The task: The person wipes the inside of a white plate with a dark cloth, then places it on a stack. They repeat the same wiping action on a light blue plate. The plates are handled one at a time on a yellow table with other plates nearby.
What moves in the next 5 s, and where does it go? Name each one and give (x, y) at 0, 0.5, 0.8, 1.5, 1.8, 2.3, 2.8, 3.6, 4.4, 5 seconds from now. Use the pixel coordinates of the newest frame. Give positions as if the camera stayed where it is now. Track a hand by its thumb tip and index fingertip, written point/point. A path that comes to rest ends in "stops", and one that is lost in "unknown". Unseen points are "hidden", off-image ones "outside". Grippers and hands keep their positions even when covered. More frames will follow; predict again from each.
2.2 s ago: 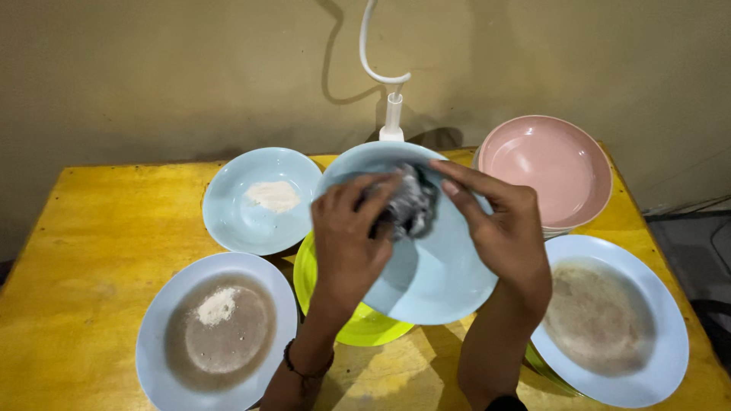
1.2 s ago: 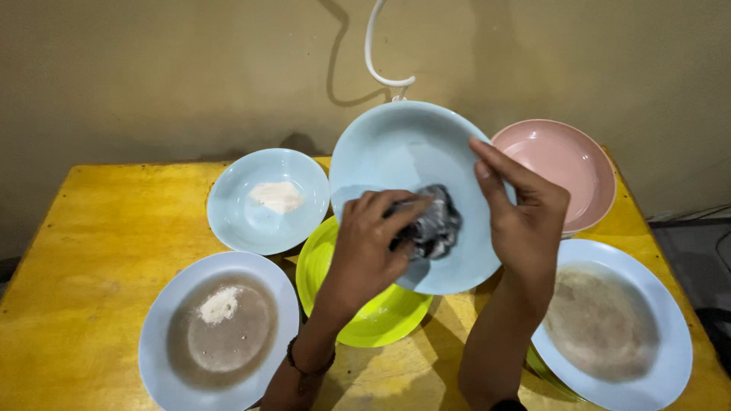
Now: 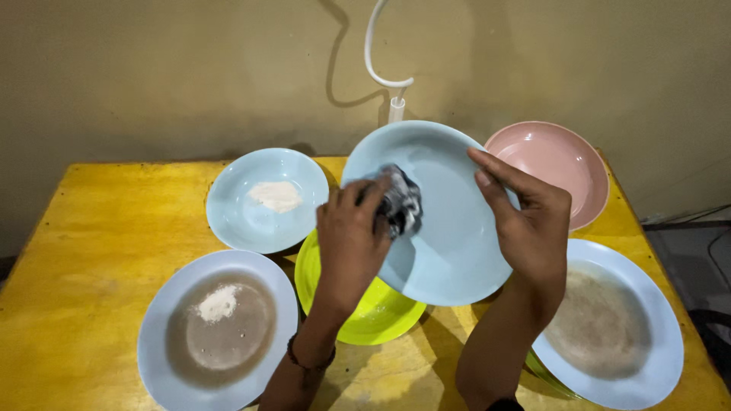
light blue deep plate: (429, 212) (429, 230) (430, 211) (402, 222) (427, 220) (420, 236) (408, 234) (428, 221) (424, 210) (411, 210)
dark checked cloth: (393, 202) (396, 195) (434, 229) (424, 222) (375, 196) (380, 199) (411, 212) (388, 205) (438, 241) (418, 222)
left hand: (385, 226)/(393, 178) (386, 217)/(396, 169) (411, 247)/(435, 206) (404, 242)/(423, 195) (365, 224)/(368, 171) (372, 227)/(379, 173) (395, 237)/(404, 185) (379, 227)/(386, 178) (415, 258)/(442, 217) (395, 240)/(417, 192)
right hand: (480, 178)/(480, 151) (472, 187)/(469, 162) (481, 179)/(483, 153) (446, 187)/(442, 161) (482, 180)/(481, 153) (463, 196)/(459, 170) (451, 194)/(445, 170) (481, 185)/(483, 158) (478, 177)/(479, 152) (462, 179)/(463, 153)

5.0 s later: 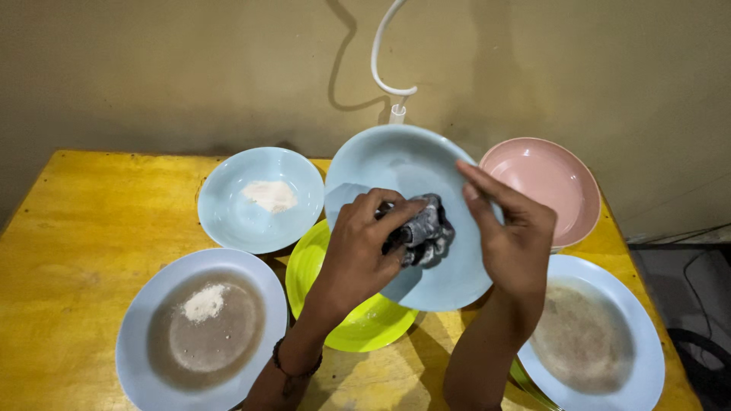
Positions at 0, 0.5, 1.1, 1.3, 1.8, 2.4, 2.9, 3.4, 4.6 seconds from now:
light blue deep plate: (413, 218) (419, 219) (418, 221) (405, 238) (394, 231) (395, 226) (399, 212) (391, 196) (377, 220)
dark checked cloth: (419, 231) (413, 226) (418, 238) (412, 220) (376, 233) (438, 222) (442, 215) (424, 175) (354, 197)
left hand: (395, 247)/(420, 201) (393, 244)/(414, 199) (394, 252)/(419, 207) (395, 238)/(406, 191) (370, 207)/(342, 181) (323, 206)/(286, 180) (333, 200)/(335, 187) (328, 199)/(330, 185) (310, 200)/(321, 186)
right hand: (465, 191)/(468, 165) (477, 193)/(480, 167) (476, 194)/(478, 168) (448, 203)/(443, 177) (440, 211)/(454, 180) (436, 223)/(466, 167) (440, 209)/(487, 167) (396, 204)/(415, 156) (381, 232)/(339, 194)

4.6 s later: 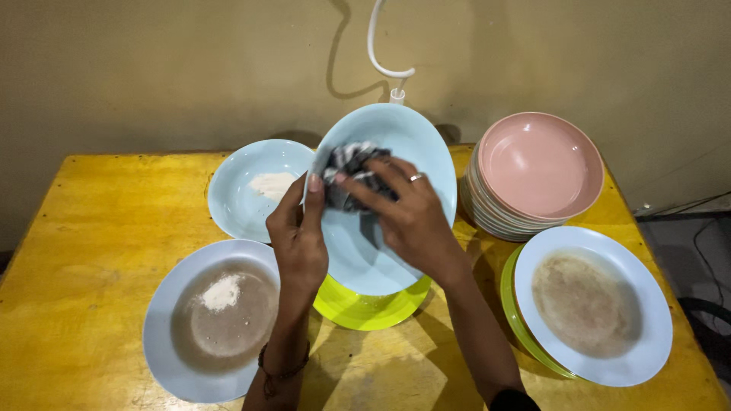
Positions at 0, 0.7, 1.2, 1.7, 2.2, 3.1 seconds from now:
light blue deep plate: (380, 199) (399, 195) (390, 188) (400, 204) stops
dark checked cloth: (358, 177) (363, 192) (363, 200) (372, 185) (385, 166) (377, 184)
left hand: (315, 182)/(325, 169) (321, 185)/(334, 171) (310, 185)/(325, 170) (330, 186)/(342, 174) (330, 192)/(344, 180) (334, 193)/(342, 180)
right hand: (386, 210)/(342, 174) (386, 230)/(355, 182) (387, 235)/(356, 187) (397, 220)/(363, 171) (411, 200)/(386, 148) (404, 219)/(371, 170)

